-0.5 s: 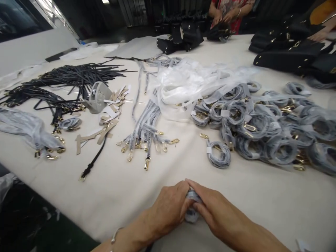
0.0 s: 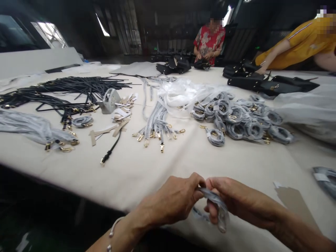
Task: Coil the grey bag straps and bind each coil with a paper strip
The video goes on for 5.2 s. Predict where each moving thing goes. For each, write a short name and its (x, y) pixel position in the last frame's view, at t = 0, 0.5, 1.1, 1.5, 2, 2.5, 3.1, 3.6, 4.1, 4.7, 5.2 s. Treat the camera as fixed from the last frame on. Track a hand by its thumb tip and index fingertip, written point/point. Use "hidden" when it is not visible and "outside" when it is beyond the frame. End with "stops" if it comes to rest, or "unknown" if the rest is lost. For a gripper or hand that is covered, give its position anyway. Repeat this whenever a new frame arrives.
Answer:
grey bag strap with gold clasps: (214, 206) outside outside outside outside outside (206, 232) (186, 227) outside (171, 224) outside
left hand: (202, 193)/(205, 190) (201, 237)/(208, 235) (185, 238)/(201, 225) (193, 245)/(194, 216) (184, 210)/(190, 209) (153, 241)/(148, 237) (179, 244)/(184, 228) outside (154, 232)/(164, 228) outside/(148, 249) outside/(172, 221)
right hand: (211, 178)/(205, 198) outside outside outside/(211, 246) outside outside outside/(205, 238) (178, 243)/(179, 245) outside (167, 251)/(173, 243) outside

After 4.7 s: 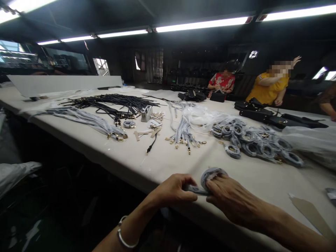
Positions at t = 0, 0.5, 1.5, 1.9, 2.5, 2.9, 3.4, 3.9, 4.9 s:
grey bag strap with gold clasps: (212, 179) (228, 172) (223, 186) (223, 194) (222, 197) (223, 198) (230, 197) (231, 203) (230, 192)
left hand: (195, 199)/(197, 191) (210, 184)/(210, 182) (213, 204)/(213, 194) (212, 205)/(210, 207) (224, 210)/(220, 195) (219, 195)/(221, 197) (221, 202)/(222, 196) (225, 208)/(225, 199) (228, 204)/(228, 200)
right hand: (209, 197)/(211, 195) (244, 153)/(232, 160) (218, 200)/(224, 203) (217, 211)/(224, 209) (220, 211)/(220, 205) (219, 217)/(217, 203) (224, 221)/(229, 206) (231, 236)/(230, 213) (240, 210)/(231, 197)

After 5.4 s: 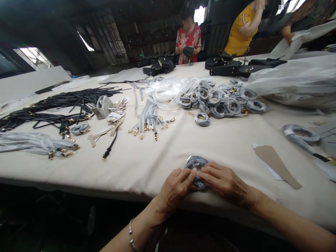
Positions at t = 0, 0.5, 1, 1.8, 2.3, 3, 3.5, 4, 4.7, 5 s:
grey bag strap with gold clasps: (196, 171) (197, 171) (197, 173) (196, 171) (198, 171) (190, 162) (201, 172) (202, 174) (202, 170) (204, 174)
brown and white paper strip: (277, 165) (277, 165) (277, 165) (277, 165) (265, 155) (225, 176) (194, 172) (206, 189) (199, 181) (199, 184)
left hand: (196, 186)/(198, 170) (192, 182)/(197, 173) (191, 185)/(195, 182) (190, 178)/(193, 181) (193, 179)/(195, 183) (182, 166)/(185, 167) (197, 184)/(202, 187) (199, 185)/(200, 183) (199, 188)/(202, 183) (202, 185)/(196, 189)
right hand: (204, 179)/(198, 179) (207, 185)/(199, 183) (204, 187)/(198, 183) (252, 164)/(244, 163) (277, 166)/(278, 168) (237, 177)/(238, 184) (204, 190)/(196, 177) (204, 183)/(198, 178) stops

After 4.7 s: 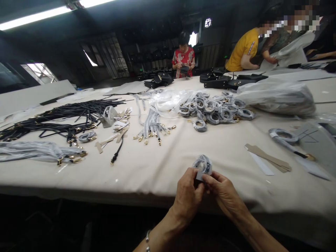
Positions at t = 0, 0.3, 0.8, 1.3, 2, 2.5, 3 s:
grey bag strap with gold clasps: (203, 167) (204, 169) (204, 174) (213, 174) (237, 170) (244, 168) (248, 170)
brown and white paper strip: (200, 176) (201, 178) (203, 182) (211, 177) (248, 175) (257, 170) (259, 170)
left hand: (201, 183)/(203, 178) (203, 178)/(198, 182) (196, 180)/(196, 182) (200, 190)/(205, 172) (234, 179)/(232, 180) (246, 173)/(235, 177) (249, 172)/(239, 176)
right hand: (203, 175)/(201, 174) (203, 176)/(201, 176) (203, 181)/(198, 177) (210, 180)/(204, 172) (242, 176)/(235, 178) outside outside

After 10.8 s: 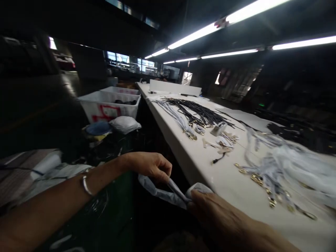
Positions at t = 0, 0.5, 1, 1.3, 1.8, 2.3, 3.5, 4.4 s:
grey bag strap with gold clasps: (193, 194) (192, 190) (233, 182) (252, 175) (231, 214) (259, 184) (268, 228) outside
left hand: (172, 185)/(167, 184) (183, 181)/(186, 187) (222, 193)/(227, 199) (241, 206)/(243, 211) (226, 208)/(221, 206) (231, 198)/(226, 189) (255, 236)/(253, 235) outside
right hand: (196, 207)/(201, 219) (190, 176)/(187, 194) (241, 170)/(227, 172) (246, 181)/(238, 176) (232, 218)/(235, 237) (273, 165)/(260, 165) (259, 247)/outside outside

